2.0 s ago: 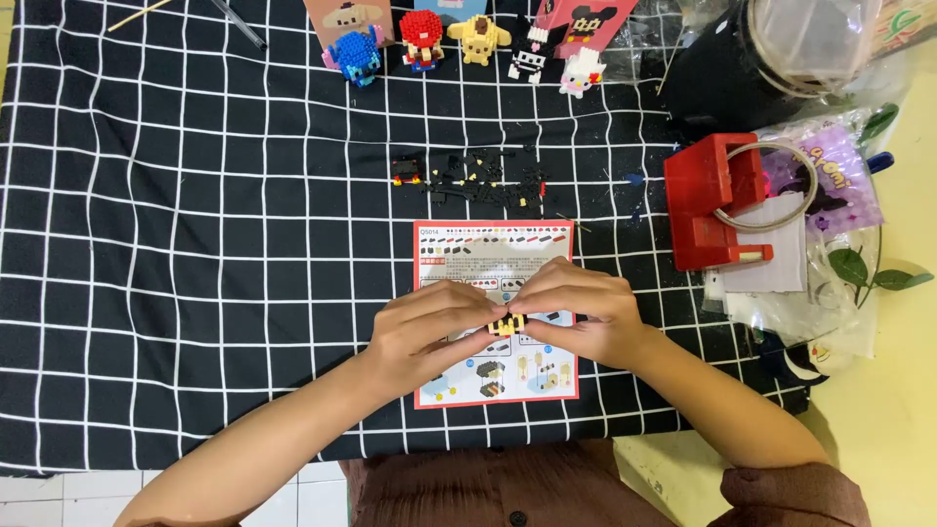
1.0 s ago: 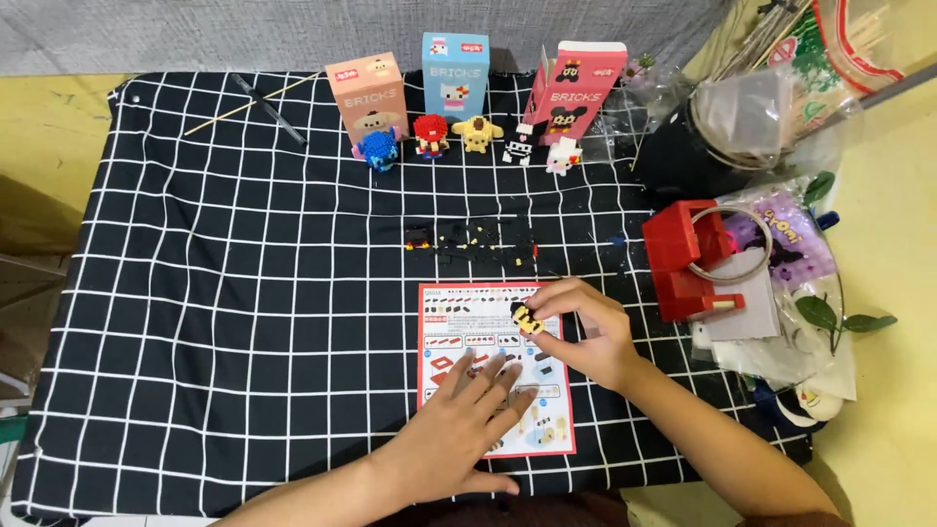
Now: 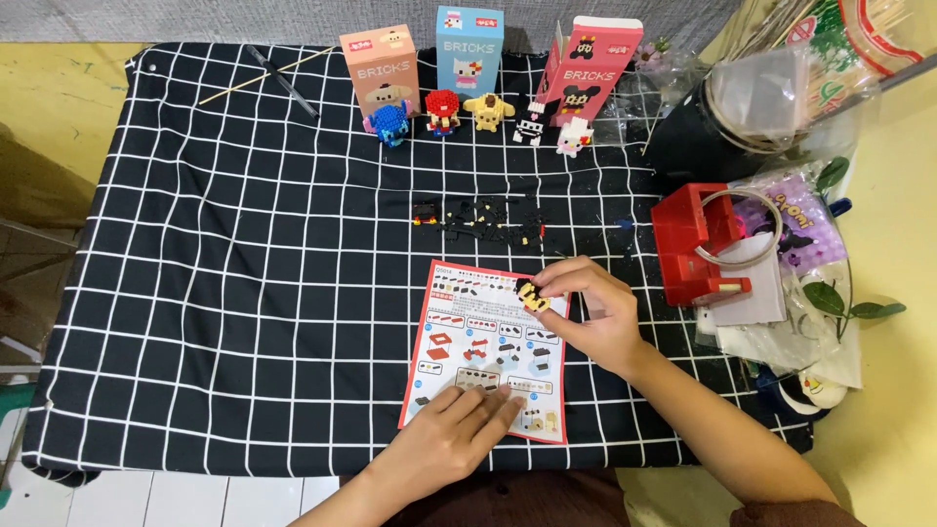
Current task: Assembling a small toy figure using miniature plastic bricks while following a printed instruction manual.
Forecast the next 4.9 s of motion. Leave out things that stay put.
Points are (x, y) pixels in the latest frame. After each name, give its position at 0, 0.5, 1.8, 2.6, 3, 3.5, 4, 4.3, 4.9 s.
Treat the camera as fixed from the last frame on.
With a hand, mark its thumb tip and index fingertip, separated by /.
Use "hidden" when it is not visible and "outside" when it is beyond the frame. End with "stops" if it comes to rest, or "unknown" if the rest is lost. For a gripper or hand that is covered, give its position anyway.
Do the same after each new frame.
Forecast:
red-bordered instruction sheet: (486, 351) (486, 350) (491, 354) (523, 354) (519, 346) stops
partly built black and cream brick head: (531, 296) (532, 294) (574, 259) (523, 296) (504, 321) stops
left hand: (496, 416)/(518, 397) (491, 413)/(504, 400) (458, 399)/(476, 377) (504, 387)/(531, 337) (473, 380)/(480, 351) (456, 397)/(473, 340) (460, 404)/(479, 341) (460, 384)/(475, 328) (433, 283)/(433, 258)
right hand: (533, 310)/(545, 292) (537, 309)/(546, 291) (573, 271)/(587, 247) (534, 312)/(527, 298) (518, 328)/(511, 317) (513, 334)/(508, 324) (538, 214)/(535, 205) (527, 199)/(522, 196) (533, 211)/(530, 213)

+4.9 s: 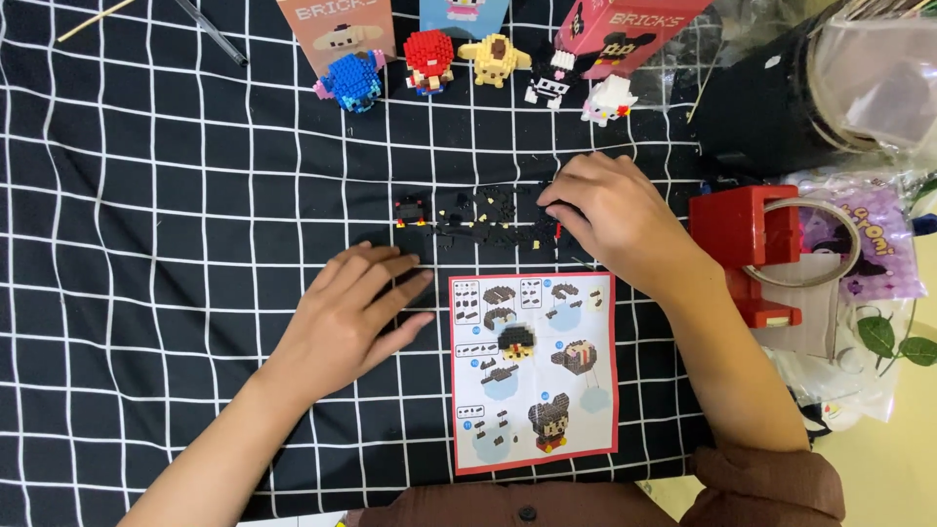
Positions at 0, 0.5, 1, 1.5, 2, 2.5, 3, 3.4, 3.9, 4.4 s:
left hand: (431, 316)/(430, 282) (442, 321)/(443, 253) (436, 316)/(437, 255) (457, 372)/(451, 352) stops
right hand: (553, 209)/(549, 210) (562, 236)/(556, 238) (524, 257)/(518, 255) (506, 258)/(512, 262) (496, 298)/(500, 303) (483, 273)/(481, 275) (488, 206)/(490, 208) (469, 226)/(469, 228) (481, 222)/(482, 226) (495, 312)/(494, 322)

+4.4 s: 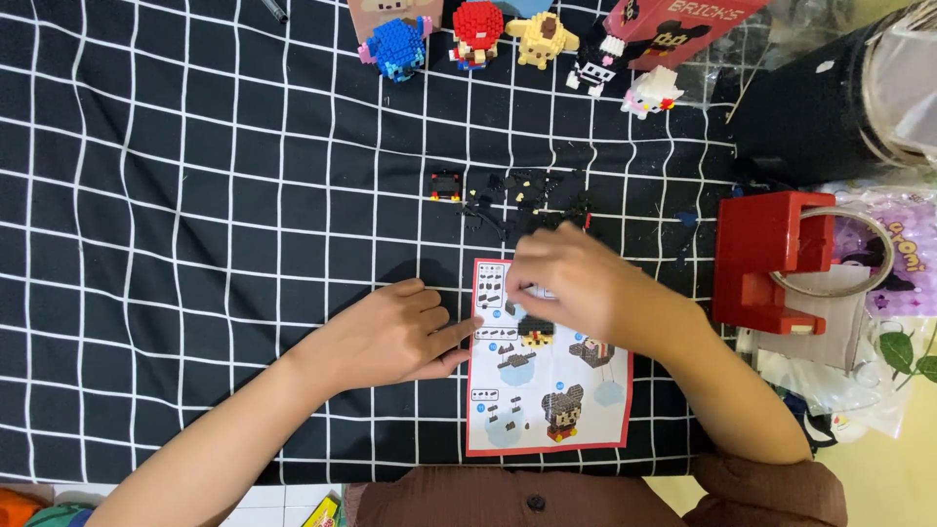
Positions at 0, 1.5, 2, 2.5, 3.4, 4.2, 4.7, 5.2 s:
left hand: (472, 351)/(468, 330) (479, 367)/(469, 329) (480, 366)/(469, 328) (479, 363)/(469, 326) (483, 362)/(474, 325) (481, 376)/(485, 333) (477, 365)/(478, 328) (477, 366)/(481, 327)
right hand: (522, 298)/(519, 308) (479, 197)/(483, 202) (478, 213)/(485, 223) (500, 319)/(500, 324) (608, 248)/(602, 245) (593, 239)/(579, 227) (588, 229)/(576, 223) (575, 227)/(575, 223)

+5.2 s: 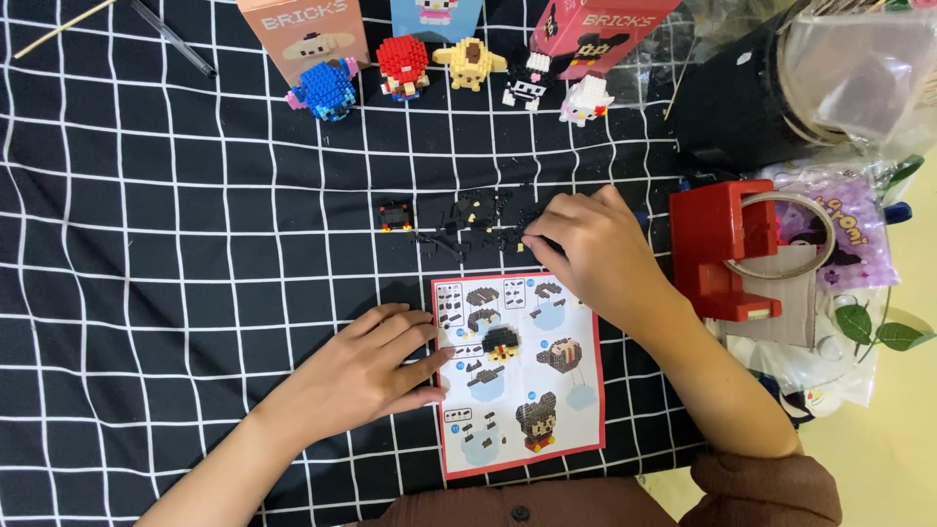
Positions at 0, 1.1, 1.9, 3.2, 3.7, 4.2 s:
right hand: (529, 240)/(528, 236) (495, 304)/(481, 309) (499, 245)/(488, 248) (502, 215)/(485, 214) (478, 208)/(480, 208) (485, 286)/(494, 288)

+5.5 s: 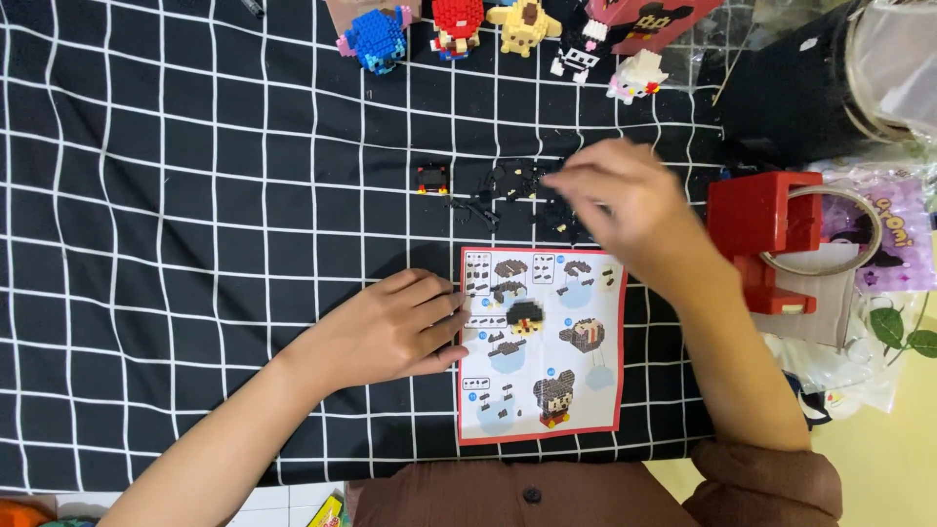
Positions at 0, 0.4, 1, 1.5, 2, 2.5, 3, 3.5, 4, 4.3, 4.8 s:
right hand: (563, 188)/(553, 195) (541, 213)/(534, 212) (515, 199)/(513, 197) (590, 240)/(586, 247) (564, 231)/(565, 237) (560, 231)/(560, 240) (536, 285)/(531, 293) (522, 317)/(502, 305) (578, 205)/(575, 207) (578, 206)/(580, 207) (569, 230)/(566, 228)

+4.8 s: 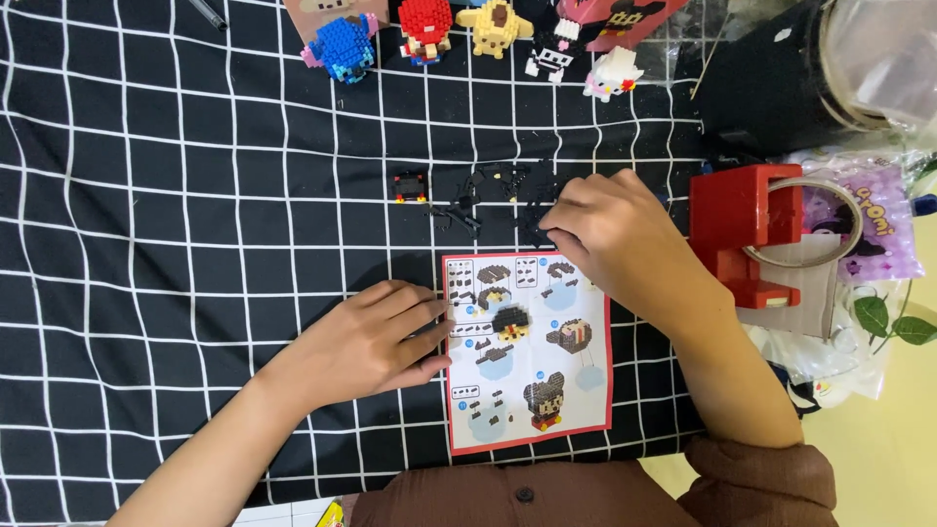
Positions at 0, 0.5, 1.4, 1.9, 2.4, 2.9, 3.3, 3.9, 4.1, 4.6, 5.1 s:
left hand: (452, 356)/(443, 334) (456, 359)/(447, 336) (435, 224)/(427, 218) (420, 219)/(416, 220) (428, 222)/(411, 236) (432, 218)/(431, 232) (425, 222)/(430, 230) (432, 219)/(426, 227) (429, 218)/(421, 229) (428, 218)/(422, 225) (423, 211)/(418, 224)
right hand: (550, 232)/(547, 230) (556, 220)/(553, 218) (582, 223)/(573, 217) (574, 273)/(547, 239) (608, 245)/(591, 222) (596, 241)/(593, 240) (587, 213)/(589, 207) (572, 205)/(569, 190) (586, 208)/(582, 195) (576, 192)/(574, 190) (560, 194)/(556, 190)

